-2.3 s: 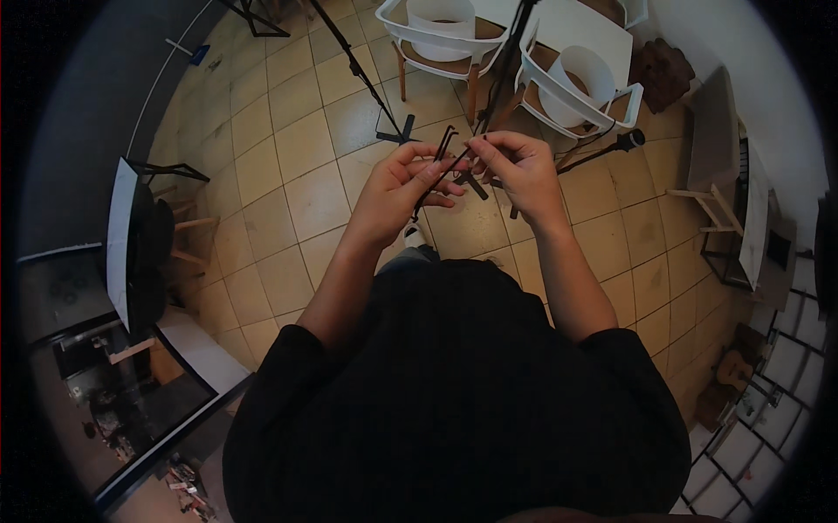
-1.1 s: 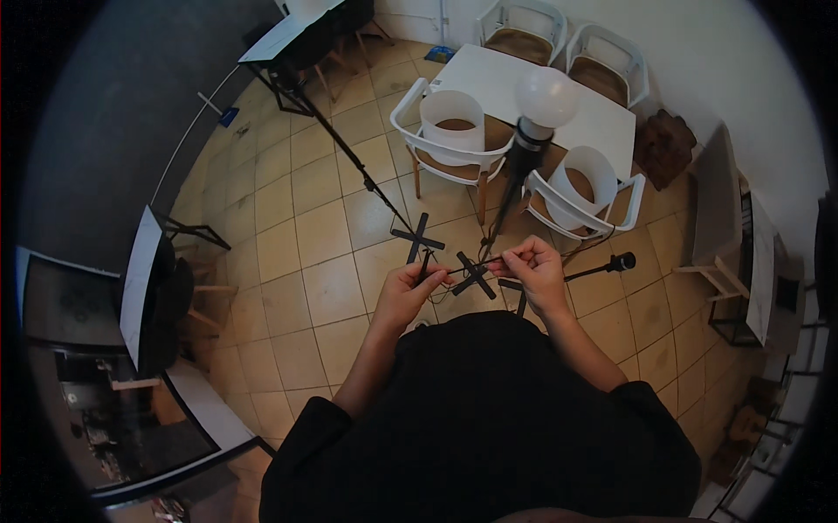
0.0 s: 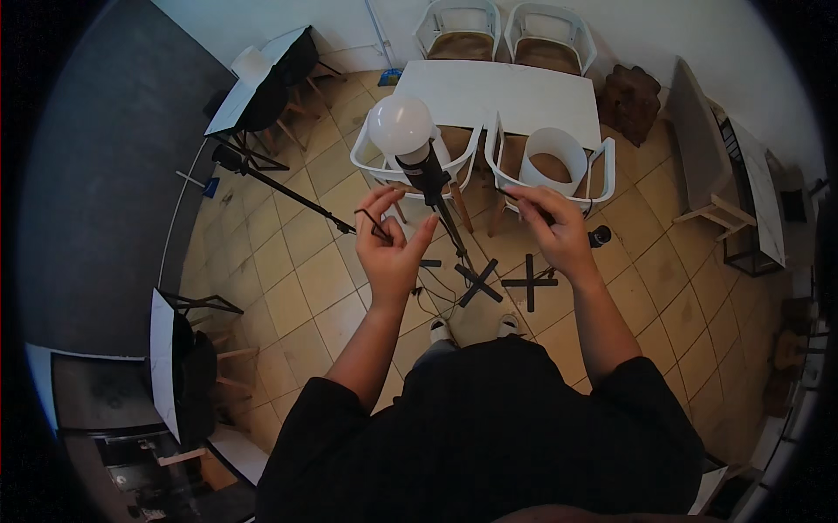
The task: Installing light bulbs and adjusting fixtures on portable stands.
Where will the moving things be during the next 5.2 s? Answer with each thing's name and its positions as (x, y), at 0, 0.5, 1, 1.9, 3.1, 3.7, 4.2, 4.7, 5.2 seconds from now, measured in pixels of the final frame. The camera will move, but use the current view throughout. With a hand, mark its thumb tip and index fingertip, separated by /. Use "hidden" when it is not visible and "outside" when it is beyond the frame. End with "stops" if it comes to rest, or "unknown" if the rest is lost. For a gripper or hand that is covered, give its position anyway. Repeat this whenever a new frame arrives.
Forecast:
black lamp stand with white bulb: (428, 180) (446, 175) (443, 170) (443, 163) (453, 184) (458, 172) (470, 184) (473, 182) (468, 177)
thin black hooked rod: (526, 204) (483, 171) (472, 172) (470, 181) (473, 201) (477, 188) (492, 195) (480, 200) (479, 206)
thin black hooked rod: (375, 225) (418, 188) (410, 183) hidden hidden hidden hidden hidden hidden
thin black hooked rod: (372, 228) (414, 189) (408, 185) hidden hidden hidden hidden hidden hidden
left hand: (429, 220)/(405, 204) (447, 188)/(436, 192) (437, 183)/(439, 176) (444, 183)/(447, 170) (457, 193)/(458, 181) (458, 180)/(461, 174) (469, 206)/(472, 185) (466, 210)/(471, 180) (459, 204)/(466, 175)
right hand: (522, 209)/(509, 192) (504, 183)/(476, 163) (497, 182)/(467, 167) (503, 196)/(454, 169) (500, 219)/(472, 185) (496, 204)/(474, 180) (491, 191)/(497, 194) (504, 210)/(475, 194) (497, 221)/(463, 196)

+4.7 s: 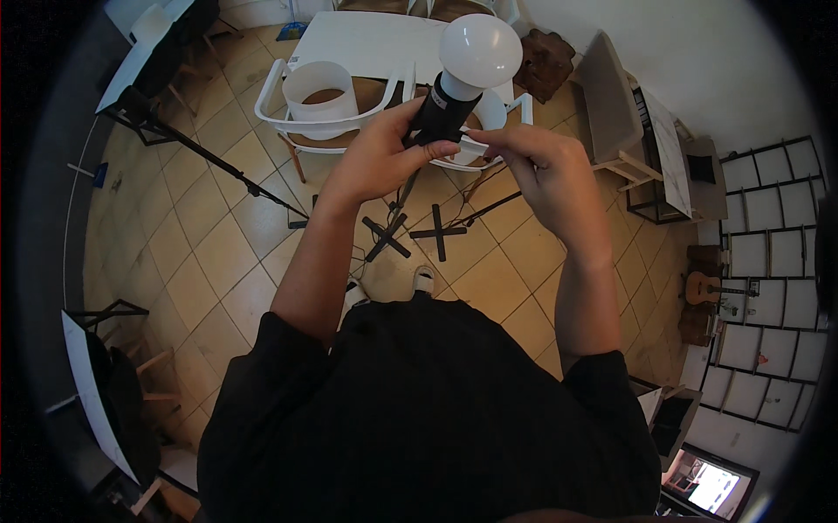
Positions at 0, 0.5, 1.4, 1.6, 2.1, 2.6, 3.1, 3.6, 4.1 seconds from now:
thin black hooked rod: (482, 139) (478, 145) (465, 144) (461, 143) (461, 147) (461, 157) (461, 154) (503, 182) (512, 145)
left hand: (452, 149)/(453, 119) (443, 143)/(449, 113) (443, 148)/(447, 116) (441, 147)/(445, 115) (444, 147)/(447, 119) (444, 153)/(447, 122) (447, 154)/(448, 125) (450, 161)/(452, 134) (450, 148)/(434, 134)
right hand: (507, 150)/(480, 131) (492, 162)/(466, 132) (494, 164)/(478, 148) (491, 166)/(475, 151) (491, 173)/(478, 160) (485, 179)/(473, 167) (488, 178)/(476, 165) (507, 198)/(513, 146) (518, 184)/(564, 110)

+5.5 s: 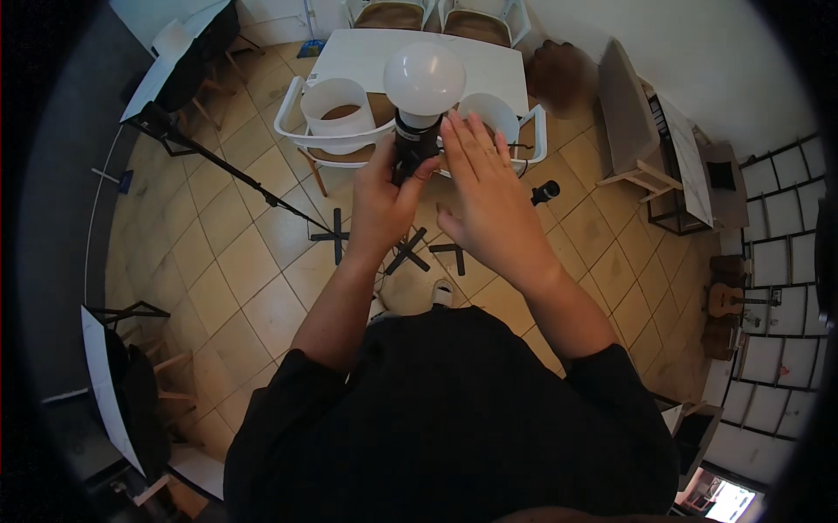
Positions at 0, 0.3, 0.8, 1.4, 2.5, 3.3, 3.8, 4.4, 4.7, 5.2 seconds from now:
black lamp stand with white bulb: (415, 148) (413, 151) (405, 150) (410, 153) (404, 145) (413, 130) (422, 128) stops
thin black hooked rod: (495, 145) (485, 145) (493, 152) (511, 160) (498, 148) (487, 130) (491, 130) stops
thin black hooked rod: hidden hidden hidden hidden hidden (374, 166) (339, 180) (390, 223) (431, 226) (478, 201)
thin black hooked rod: hidden hidden hidden hidden hidden (371, 166) (336, 180) (384, 223) (366, 187) (387, 133)
left hand: (435, 161)/(423, 146) (430, 161)/(417, 148) (401, 161)/(386, 124) (402, 155)/(392, 131) (403, 150)/(392, 134) (403, 165)/(376, 124) (347, 189)/(361, 180) (377, 229)/(387, 242) (370, 192)/(388, 198) (401, 133)/(414, 130)
right hand: (451, 201)/(450, 117) (475, 202)/(496, 162) (491, 139)/(458, 134) (478, 148)/(456, 167) (474, 140)/(453, 156) (422, 201)/(432, 144) (431, 210)/(456, 177) (390, 233)/(393, 224) (465, 214)/(454, 208) (506, 195)/(505, 181)

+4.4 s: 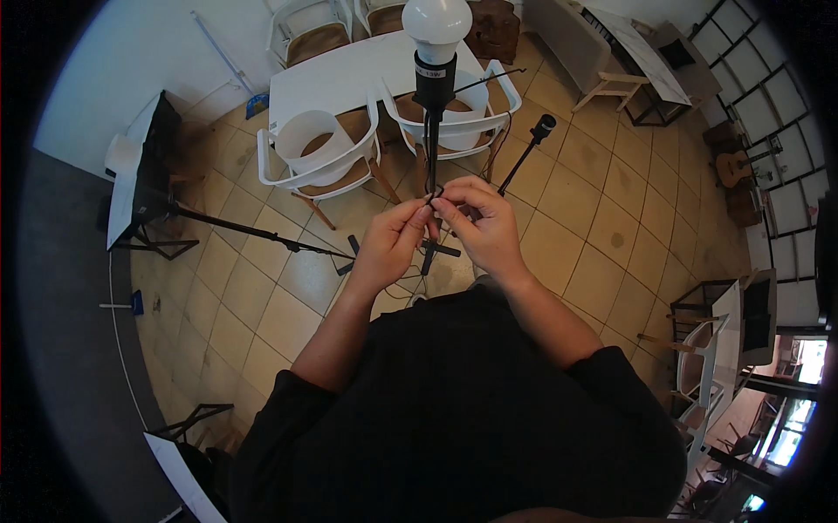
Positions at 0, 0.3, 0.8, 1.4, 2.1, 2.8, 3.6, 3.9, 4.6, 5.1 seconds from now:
black lamp stand with white bulb: (433, 94) (433, 94) (432, 99) (430, 80) (414, 70) (426, 74) (426, 67) stops
thin black hooked rod: (490, 78) (490, 78) (492, 78) (485, 61) (449, 36) (447, 34) (445, 31) (442, 33) (484, 83) (480, 81)
thin black hooked rod: (433, 199) (473, 185) (501, 147) (513, 142) (531, 136) (539, 158) (519, 100) (488, 104) (460, 94) (453, 95)
thin black hooked rod: (427, 203) (395, 176) (390, 123) (399, 120) (386, 122) (385, 108) (400, 113) stops
left hand: (424, 210)/(436, 219) (402, 178)/(419, 179) (404, 118)/(413, 112) (423, 120)/(430, 108) (411, 107)/(411, 102) (411, 89)/(408, 84) (424, 99)/(415, 87) (414, 96)/(404, 81) (418, 98)/(407, 87) (419, 97)/(413, 85)
right hand: (438, 207)/(436, 199) (499, 161)/(485, 161) (523, 132)/(515, 122) (521, 129)/(510, 111) (536, 129)/(526, 109) (549, 137)/(539, 118) (524, 113)/(513, 90) (501, 116)/(485, 93) (492, 111)/(461, 84) (489, 118)/(457, 89)

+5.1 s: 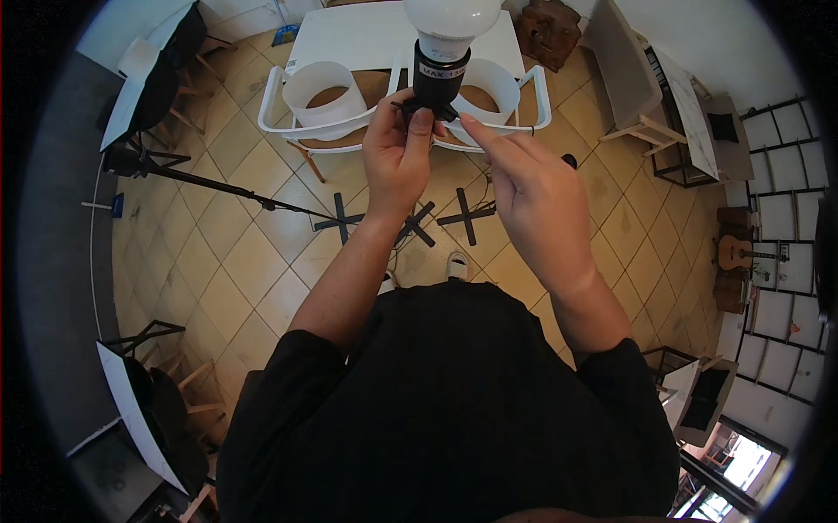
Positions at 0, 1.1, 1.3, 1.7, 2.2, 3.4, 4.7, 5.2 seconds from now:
black lamp stand with white bulb: (433, 92) (442, 77) (458, 85) (456, 96) (454, 101) (426, 96) (414, 107) (417, 93)
thin black hooked rod: (465, 127) (469, 111) hidden hidden hidden (372, 184) (468, 152) (459, 136)
thin black hooked rod: (401, 115) (408, 104) (420, 106) (418, 113) (415, 116) (394, 87) (384, 133) (382, 123)
left hand: (427, 111)/(426, 92) (434, 96)/(432, 80) (445, 105)/(444, 90) (443, 115)/(441, 98) (438, 120)/(437, 103) (400, 95)/(428, 102) (417, 124)/(406, 105) (415, 118)/(405, 95)
right hand: (498, 166)/(472, 122) (501, 159)/(470, 113) (509, 170)/(482, 124) (509, 183)/(476, 134) (499, 192)/(472, 139) (455, 184)/(454, 145) (490, 168)/(458, 134) (489, 170)/(460, 135)

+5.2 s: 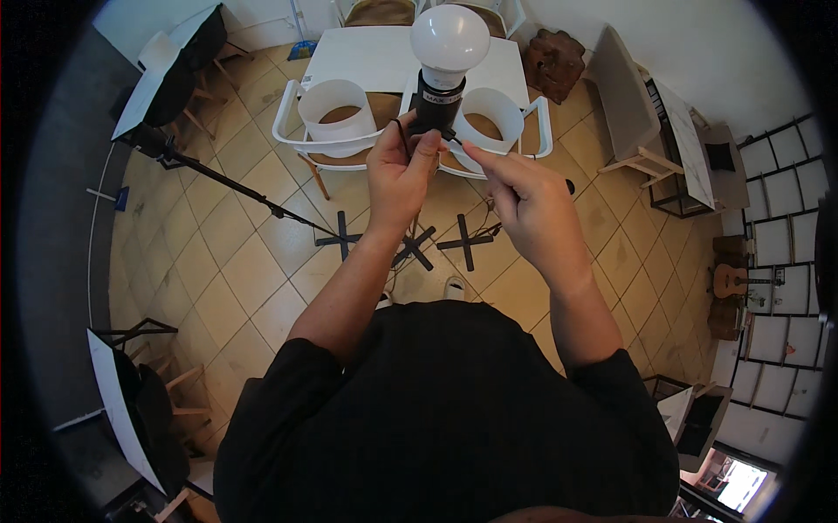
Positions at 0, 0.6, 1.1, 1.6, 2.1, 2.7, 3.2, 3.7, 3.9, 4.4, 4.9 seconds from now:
black lamp stand with white bulb: (435, 112) (443, 121) (443, 128) (445, 129) (444, 121) (439, 125) (422, 119) (414, 122) (417, 126) (427, 125) (438, 121)
thin black hooked rod: hidden (394, 80) (375, 92) (377, 95) (380, 87) (380, 89) (374, 81) hidden hidden hidden (363, 118)
thin black hooked rod: (471, 152) (487, 136) (496, 126) (497, 125) (500, 122) (509, 128) (501, 120) (495, 122) (496, 124) (502, 113) (485, 79)
thin black hooked rod: (402, 137) (405, 157) (411, 172) (412, 165) (405, 165) (404, 172) (530, 153) (539, 192) (533, 186) (518, 208) (504, 172)
left hand: (433, 134)/(424, 113) (442, 153)/(398, 106) (445, 167)/(416, 119) (439, 168)/(425, 127) (438, 170)/(432, 119) (426, 178)/(419, 117) (419, 157)/(414, 111) (413, 146)/(388, 116) (418, 149)/(399, 114) (425, 151)/(414, 114) (454, 147)/(419, 113)
right hand: (496, 184)/(473, 151) (509, 144)/(485, 133) (508, 134)/(488, 131) (501, 139)/(483, 129) (464, 196)/(464, 172) (427, 181)/(429, 163) (550, 146)/(530, 139) (545, 176)/(529, 172) (538, 178)/(523, 170) (521, 216)/(509, 193) (512, 199)/(505, 158)

